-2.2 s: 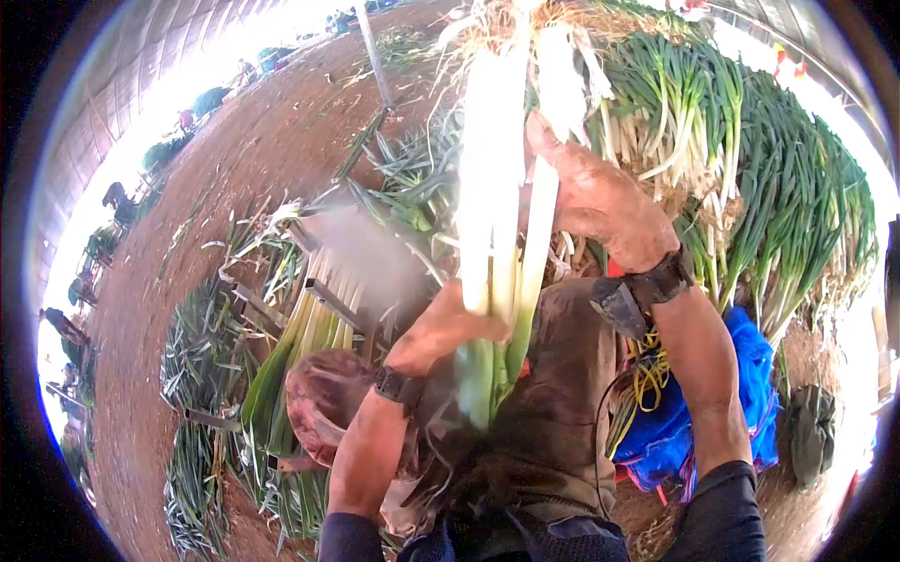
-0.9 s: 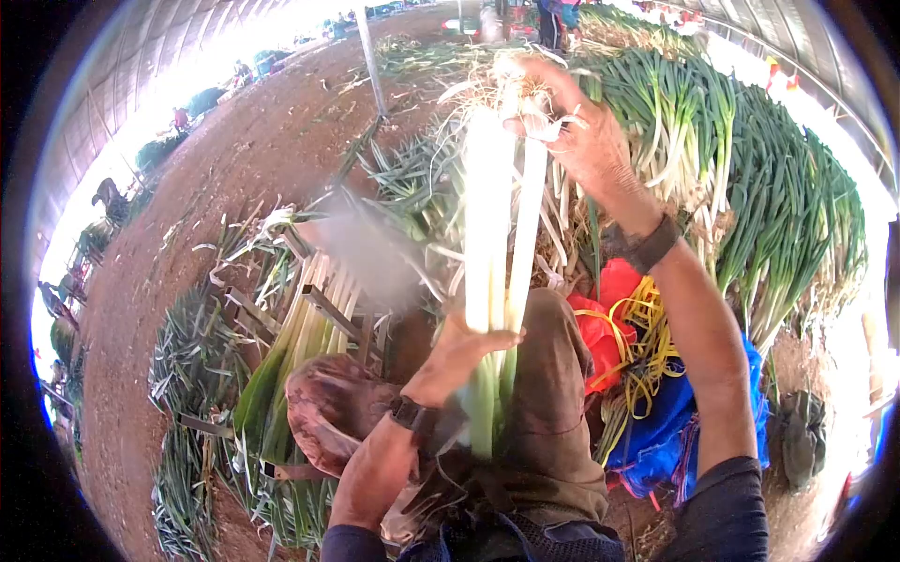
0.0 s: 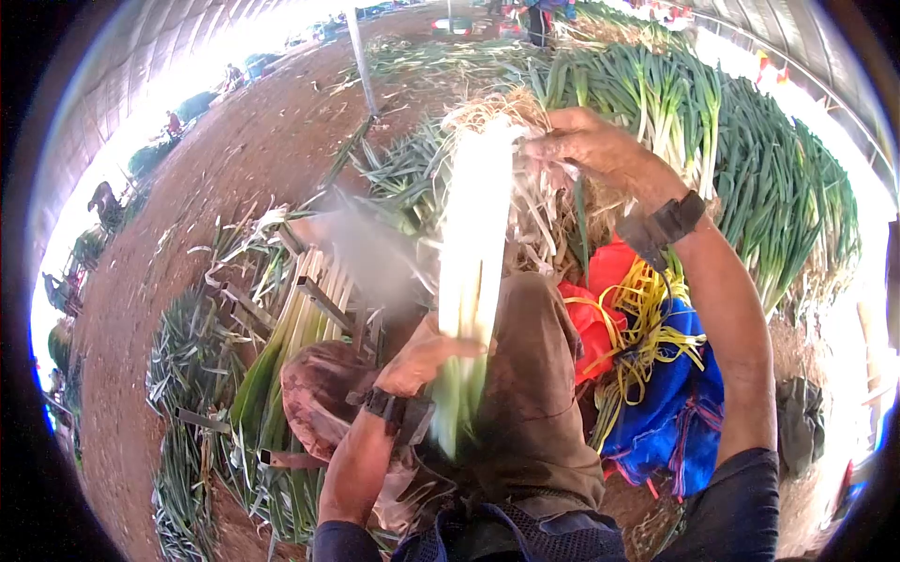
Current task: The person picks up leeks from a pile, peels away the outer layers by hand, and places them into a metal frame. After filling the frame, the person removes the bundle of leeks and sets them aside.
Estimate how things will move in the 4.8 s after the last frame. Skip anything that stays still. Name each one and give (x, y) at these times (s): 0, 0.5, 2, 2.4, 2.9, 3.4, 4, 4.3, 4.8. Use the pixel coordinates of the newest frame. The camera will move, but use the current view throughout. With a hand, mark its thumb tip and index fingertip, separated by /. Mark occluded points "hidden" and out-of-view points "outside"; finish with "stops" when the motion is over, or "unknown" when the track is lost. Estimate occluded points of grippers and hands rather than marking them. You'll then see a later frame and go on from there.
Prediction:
bunch of leeks: (471, 267) (484, 279) (167, 432) (162, 349) (62, 376) (171, 408) (260, 335) (272, 317) (266, 313)
left hand: (485, 345)/(488, 324) (492, 332)/(491, 315) (165, 443)/(138, 384) (171, 334)/(168, 293) unknown
right hand: (533, 139)/(536, 117) (599, 77)/(585, 71) (372, 317)/(382, 315) (440, 235)/(430, 197) (329, 244)/(329, 223) (352, 255)/(353, 251) (333, 269)/(338, 274) (303, 277)/(305, 285) (276, 276)/(290, 273)

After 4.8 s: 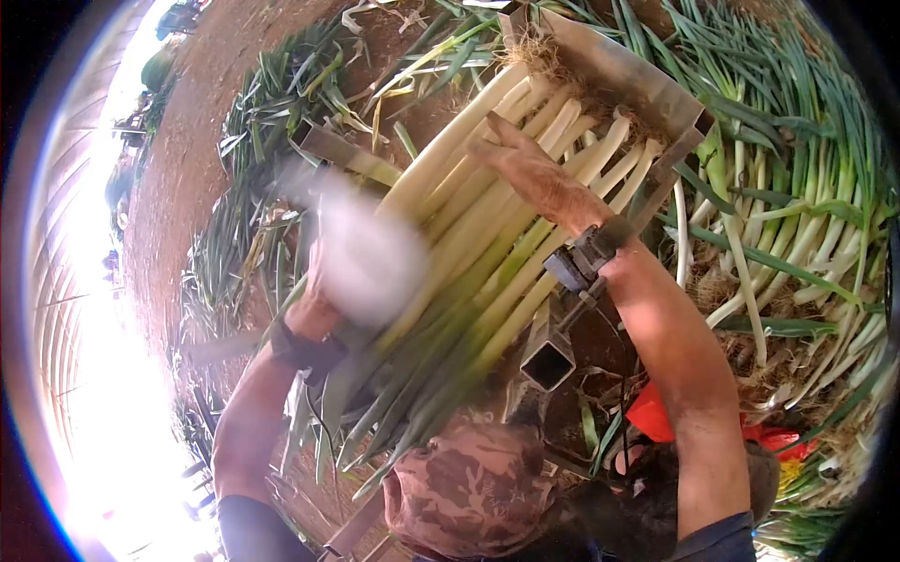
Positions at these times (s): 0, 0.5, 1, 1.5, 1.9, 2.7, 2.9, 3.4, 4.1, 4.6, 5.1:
bunch of leeks: (401, 211) (405, 205) (396, 204) (408, 189) (417, 205) stops
bunch of leeks: hidden hidden hidden (733, 240) (745, 261) (685, 190) (700, 185) (821, 293) (802, 372) (737, 421) (707, 435)
left hand: (390, 250)/(374, 205) (414, 235)/(383, 195) (378, 257)/(369, 194) (378, 240)/(369, 191) (370, 250)/(363, 182) (364, 499)/(351, 448) (380, 534)/(365, 470) outside (712, 480)/(708, 462) (673, 462)/(679, 450) (667, 465)/(663, 457)
right hand: (462, 142)/(496, 117) (458, 153)/(488, 115) (466, 168)/(481, 104) (512, 216)/(502, 174) (759, 327)/(775, 314) (646, 283)/(652, 283) (646, 272)/(643, 275) (807, 376)/(810, 367) (742, 429)/(744, 419) (632, 501)/(650, 483) (718, 415)/(723, 403)

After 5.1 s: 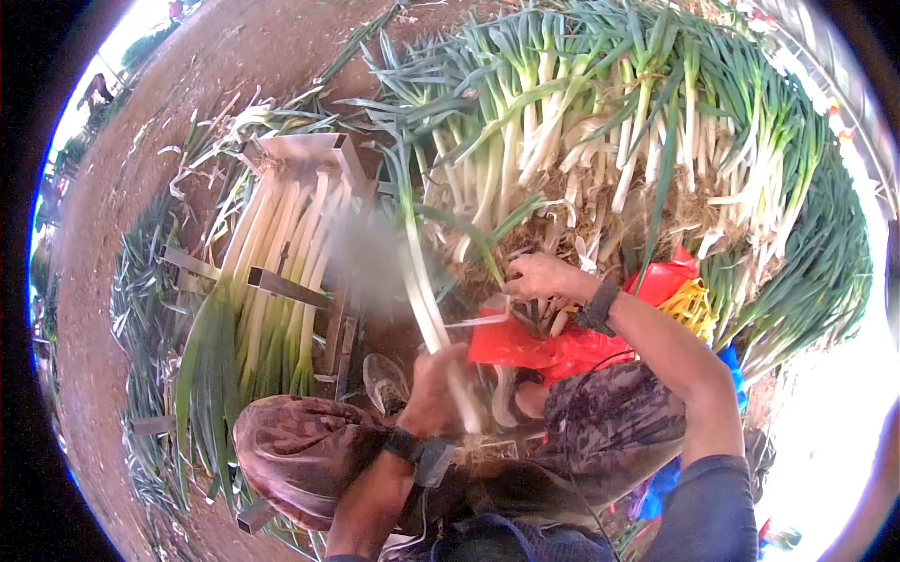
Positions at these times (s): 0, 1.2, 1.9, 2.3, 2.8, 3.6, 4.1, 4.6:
bunch of leeks: (419, 281) (385, 253) (406, 259) (398, 254) (392, 262) (409, 299) (414, 388) (430, 499)
left hand: (464, 344)/(464, 345) (439, 335)/(442, 340) (449, 339)/(446, 343) (453, 339)/(449, 341) (449, 342)/(442, 341) (448, 352)/(457, 349) (428, 455)/(423, 439) (445, 543)/(436, 514)
right hand: (503, 293)/(512, 286) (428, 249)/(438, 241) (456, 306)/(464, 302) (473, 231)/(476, 232) (473, 196)/(481, 184) (452, 370)/(459, 373) (506, 351)/(495, 324) (419, 483)/(368, 487)

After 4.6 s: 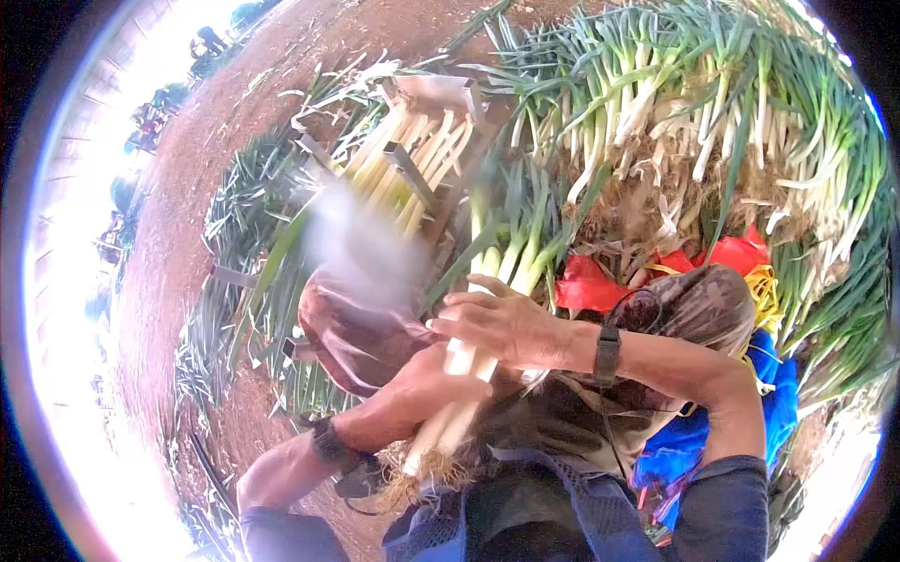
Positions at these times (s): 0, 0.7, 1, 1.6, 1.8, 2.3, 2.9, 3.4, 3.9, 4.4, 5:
bunch of leeks: (492, 302) (560, 112) (612, 90) (646, 148) (657, 156) (558, 149) (228, 191) (61, 342) (293, 242) (346, 205) (360, 192)
left hand: (486, 382)/(486, 362) (183, 331)/(199, 249) (489, 286)/(477, 233) (490, 245)/(492, 240) (449, 274)/(446, 270) (622, 201)/(553, 101) (79, 186)/(84, 155) unknown
right hand: (478, 343)/(433, 316) (512, 125)/(513, 102) outside (773, 21)/outside (789, 21)/outside (546, 85)/(496, 6) (590, 58)/(556, 34) (518, 51)/(491, 39) (572, 104)/(557, 100) (548, 153)/(542, 149) (555, 167)/(546, 166)

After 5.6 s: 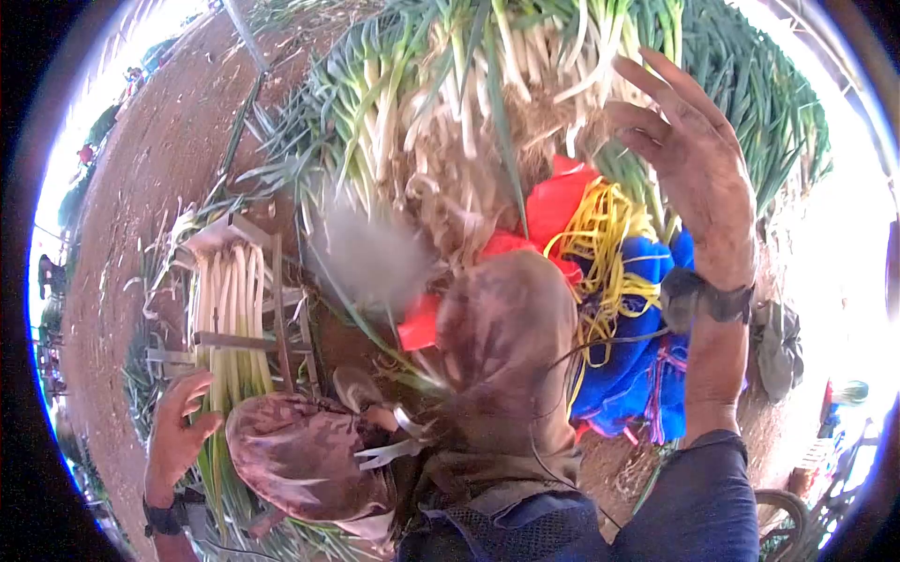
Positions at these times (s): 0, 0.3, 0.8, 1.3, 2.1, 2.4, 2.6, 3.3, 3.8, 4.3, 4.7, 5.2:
bunch of leeks: hidden hidden hidden hidden (622, 51) (622, 51) (622, 51) (610, 42) (623, 58) (631, 65) (588, 59) (406, 268)
red plastic bag: (548, 225) (548, 225) (528, 274) (571, 264) (565, 249) stops
left hand: (212, 419)/(203, 374) (234, 434)/(228, 388) (290, 391)/(286, 356) (289, 369)/(291, 335) (479, 272)/(490, 238) (464, 212)/(469, 191) (446, 189)/(448, 173) (445, 190)/(449, 174) (450, 200)/(455, 184) (440, 216)/(447, 199) (404, 260)/(406, 238) (434, 305)/(422, 236)
right hand: (673, 103)/(639, 59) (508, 276)/(508, 241) (494, 320)/(484, 303) (639, 332)/(637, 321) (598, 174)/(601, 171) (596, 66)/(611, 75) (595, 68)/(611, 80) (572, 38)/(586, 42) (603, 65)/(618, 57) (622, 70)/(623, 71) (564, 68)/(561, 71) (437, 383)/(427, 361)

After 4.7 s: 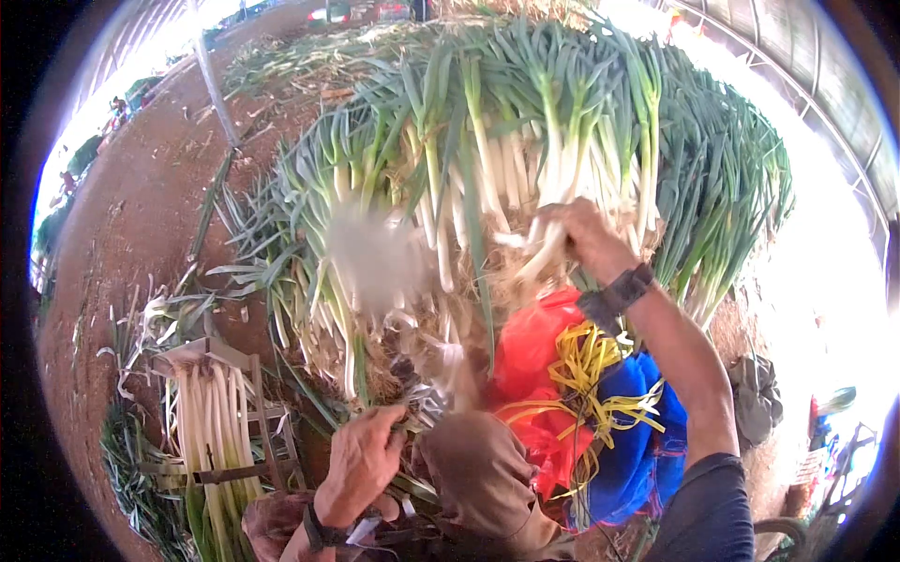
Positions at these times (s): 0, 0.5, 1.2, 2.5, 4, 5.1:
bunch of leeks: (565, 169) (398, 424) (380, 289) (329, 348) (188, 373) (219, 506)
left hand: (401, 435)/(400, 413) (437, 481)/(426, 444) (413, 408)/(362, 371) (339, 436)/(315, 401) (197, 496)/(147, 459) (232, 515)/(225, 512)
right hand: (550, 212)/(546, 211) (453, 552)/(439, 530) (400, 538)/(484, 355) (342, 487)/(320, 384) unknown

